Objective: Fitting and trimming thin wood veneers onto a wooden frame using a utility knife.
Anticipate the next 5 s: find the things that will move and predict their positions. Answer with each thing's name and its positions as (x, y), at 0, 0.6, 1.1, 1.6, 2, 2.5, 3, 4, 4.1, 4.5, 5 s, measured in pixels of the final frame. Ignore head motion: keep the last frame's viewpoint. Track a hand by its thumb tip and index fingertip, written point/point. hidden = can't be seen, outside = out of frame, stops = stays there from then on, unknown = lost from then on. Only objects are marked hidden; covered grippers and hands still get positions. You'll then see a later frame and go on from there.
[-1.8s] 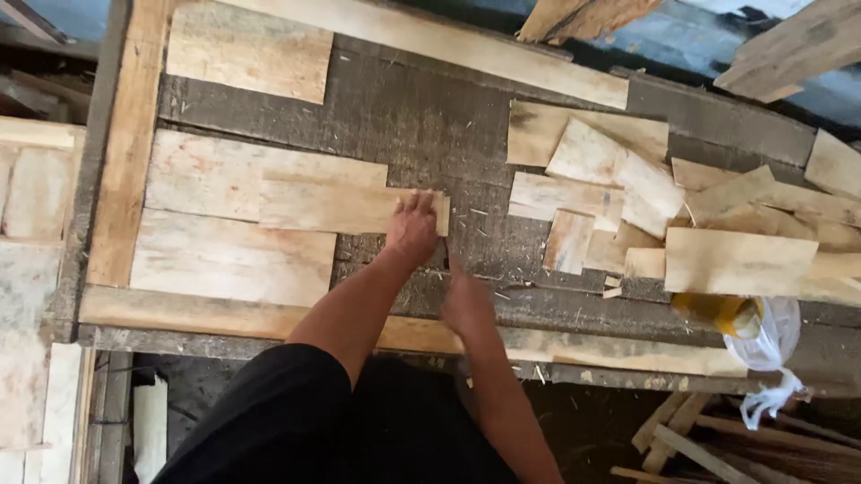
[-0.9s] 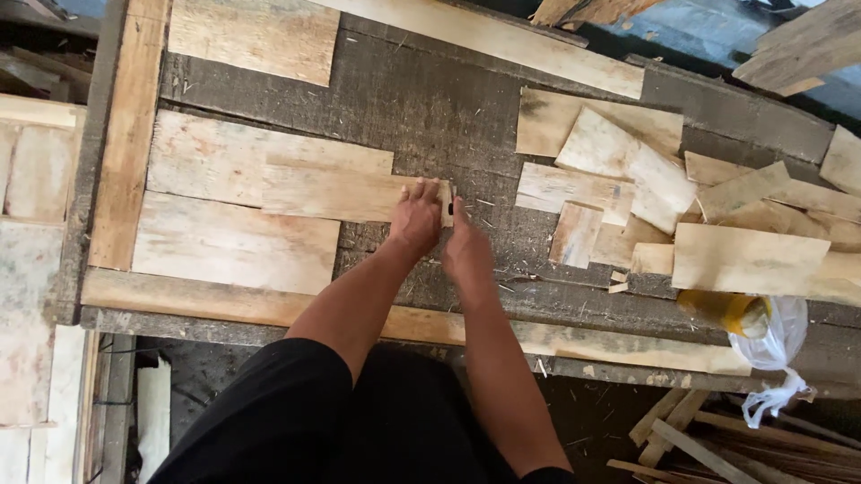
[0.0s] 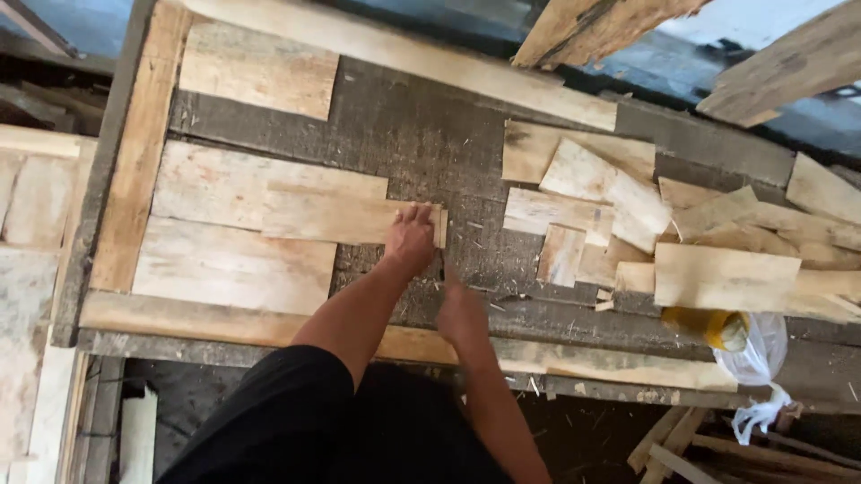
red utility knife: (443, 272) (502, 251) (502, 274) stops
long narrow veneer strip: (350, 216) (357, 217) (369, 222) (367, 195) (266, 145) (284, 167) (279, 130) (275, 125) (275, 126) (272, 124) (280, 127)
left hand: (428, 243)/(426, 228) (405, 247)/(413, 191) (412, 252)/(428, 213) (397, 229)/(414, 188) (246, 158)/(257, 142) (236, 170)/(240, 172) (159, 141)/(166, 135) (167, 144)/(177, 132) stops
right hand: (451, 301)/(449, 259) (496, 282)/(509, 252) (457, 261)/(470, 244) (467, 243)/(463, 229) (369, 214)/(369, 200) (364, 197)/(365, 199) (363, 156)/(366, 154) (358, 153)/(373, 142) (361, 154)/(375, 143) (355, 154)/(371, 137) (378, 148)/(384, 146)

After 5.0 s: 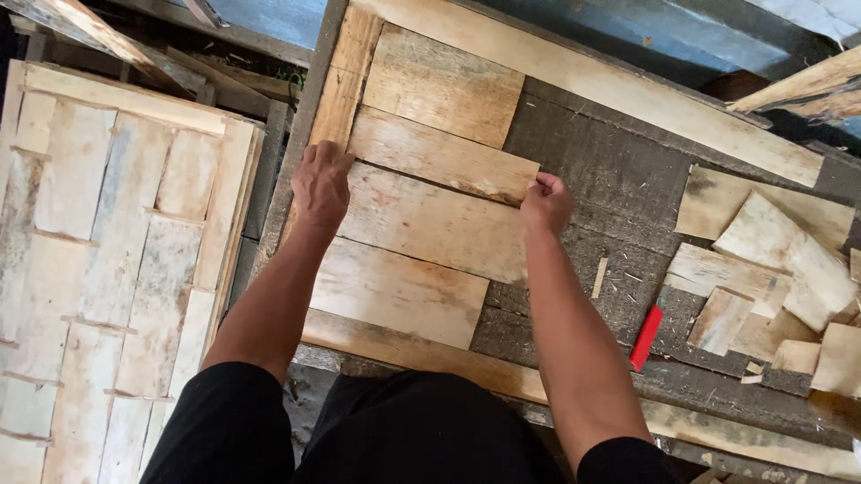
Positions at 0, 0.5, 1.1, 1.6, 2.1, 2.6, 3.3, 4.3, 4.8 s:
left hand: (344, 168)/(354, 158) (342, 166)/(352, 159) (341, 170)/(350, 160) (337, 168)/(345, 153) (353, 151)/(351, 153) (354, 152)/(349, 150) (352, 152)/(349, 149) (439, 229)/(417, 179) (434, 204)/(410, 158)
right hand: (532, 181)/(538, 178) (531, 185)/(535, 181) (528, 182)/(534, 182) (532, 182)/(537, 183) (531, 182)/(536, 184) (529, 183)/(533, 184) (526, 187)/(536, 188) (583, 275)/(600, 271) (588, 270)/(595, 274)

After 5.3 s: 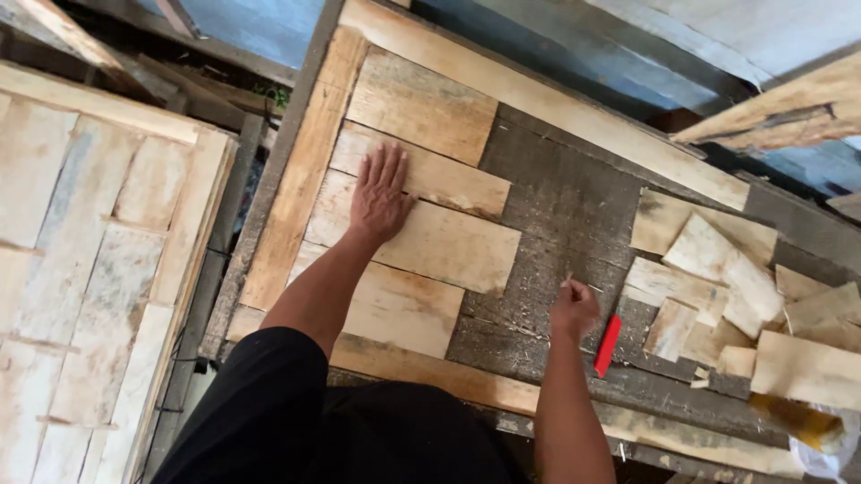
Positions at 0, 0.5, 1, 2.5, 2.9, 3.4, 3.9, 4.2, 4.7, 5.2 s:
long narrow veneer strip: (422, 169) (422, 169) (422, 169) (422, 169) (422, 169) (422, 169) (436, 185) (438, 185) (464, 197) (488, 205)
small gray-stained veneer piece: (670, 329) (670, 329) (670, 329) (687, 327) (701, 334) (461, 259) (371, 191) (361, 178) (357, 168) (377, 168)
left hand: (418, 195)/(404, 153) (421, 199)/(406, 152) (488, 356)/(501, 317) (519, 394)/(524, 374) (547, 379)/(544, 355) (430, 261)/(433, 257) (342, 198)/(344, 187) (334, 184)/(333, 173) (326, 174)/(325, 164) (350, 170)/(346, 160)
right hand: (566, 282)/(569, 283) (583, 321)/(577, 322) (608, 378)/(599, 380) (651, 344)/(683, 348) (701, 351)/(716, 347) (494, 255)/(502, 233) (503, 239)/(508, 192) (506, 236)/(507, 186) (529, 248)/(532, 196) (559, 257)/(563, 206)

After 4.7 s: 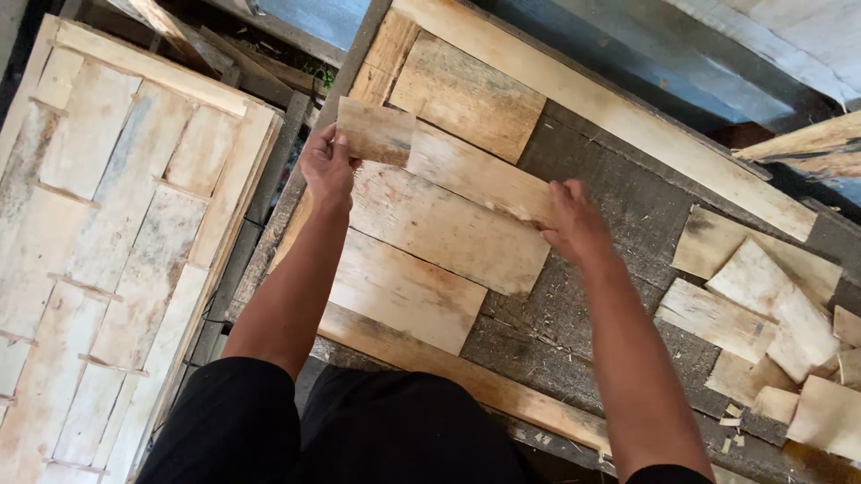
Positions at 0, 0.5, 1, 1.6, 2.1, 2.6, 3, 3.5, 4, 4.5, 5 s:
long narrow veneer strip: (483, 176) (508, 188) (514, 188) (528, 194) stops
small gray-stained veneer piece: (375, 133) (397, 136) (402, 134) (411, 142) (405, 137) (405, 137) (405, 135) (410, 138) (411, 141) stops
left hand: (342, 134)/(343, 124) (367, 133)/(364, 123) (368, 133)/(363, 128) (373, 141)/(372, 133) (372, 136)/(375, 132) (370, 137)/(367, 134) (372, 137)/(364, 131) (430, 176)/(428, 139) (436, 174)/(434, 141) stops
right hand: (545, 236)/(555, 181) (577, 250)/(589, 196) (583, 245)/(600, 187) (441, 192)/(452, 150) (424, 182)/(433, 133) (425, 180)/(434, 132) (426, 180)/(436, 129) (500, 197)/(525, 168) (572, 242)/(631, 237) (567, 241)/(613, 229) (565, 240)/(607, 226)

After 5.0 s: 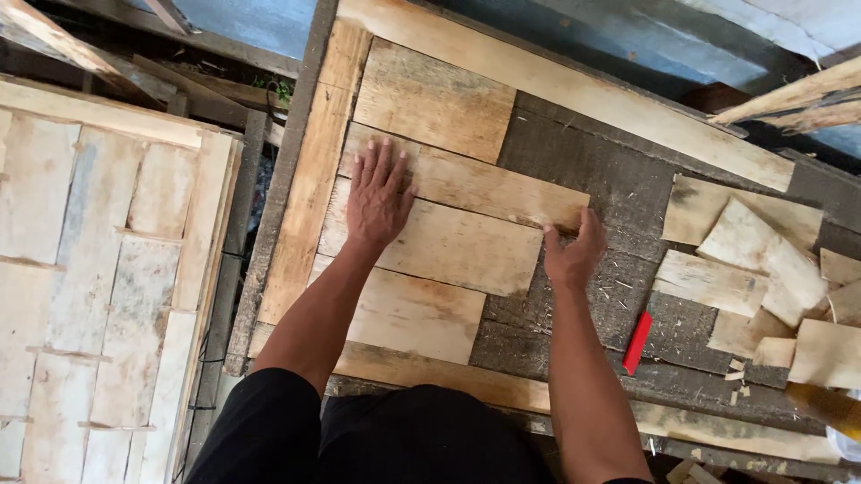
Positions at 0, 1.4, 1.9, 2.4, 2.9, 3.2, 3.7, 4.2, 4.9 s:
left hand: (414, 187)/(402, 152) (394, 152)/(375, 114) (393, 150)/(374, 113) (391, 151)/(370, 112) (367, 237)/(338, 200) (372, 235)/(339, 203) (371, 235)/(339, 204) (429, 230)/(413, 187) (428, 229)/(412, 187)
right hand: (547, 228)/(587, 209) (490, 172)/(508, 135) (489, 173)/(503, 136) (515, 181)/(530, 143) (547, 290)/(554, 276) (536, 288)/(544, 276) (536, 283)/(544, 273) (558, 248)/(587, 229) (555, 247)/(579, 225)

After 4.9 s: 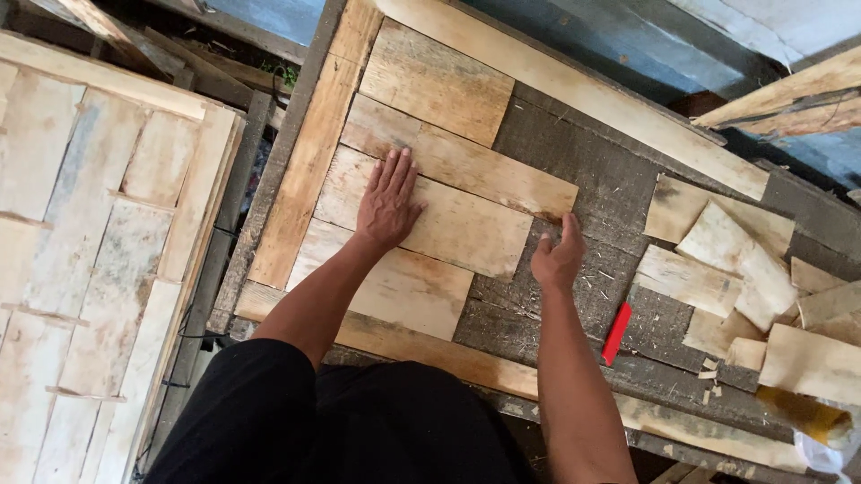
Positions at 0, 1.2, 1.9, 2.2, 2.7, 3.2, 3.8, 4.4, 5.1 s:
red utility knife: (618, 331) (618, 331) (610, 329) (606, 326) (649, 347) (660, 353) stops
large wide veneer sheet: (815, 366) (815, 366) (815, 366) (815, 366) (815, 366) (818, 361) (848, 346) (812, 326) (736, 336)
left hand: (425, 203)/(413, 161) (423, 358)/(426, 322) (503, 373)/(500, 336) (501, 378)/(501, 342) (498, 374)/(499, 330) (521, 373)/(510, 338) (531, 368)/(513, 337) (649, 359)/(632, 334) (622, 335)/(622, 318)
right hand: (546, 234)/(569, 214) (533, 346)/(546, 322) (589, 355)/(622, 340) (604, 352)/(625, 335) (645, 369)/(657, 358) (732, 355)/(741, 354) (789, 347)/(804, 356) (677, 366)/(680, 357) (640, 359)/(647, 348)

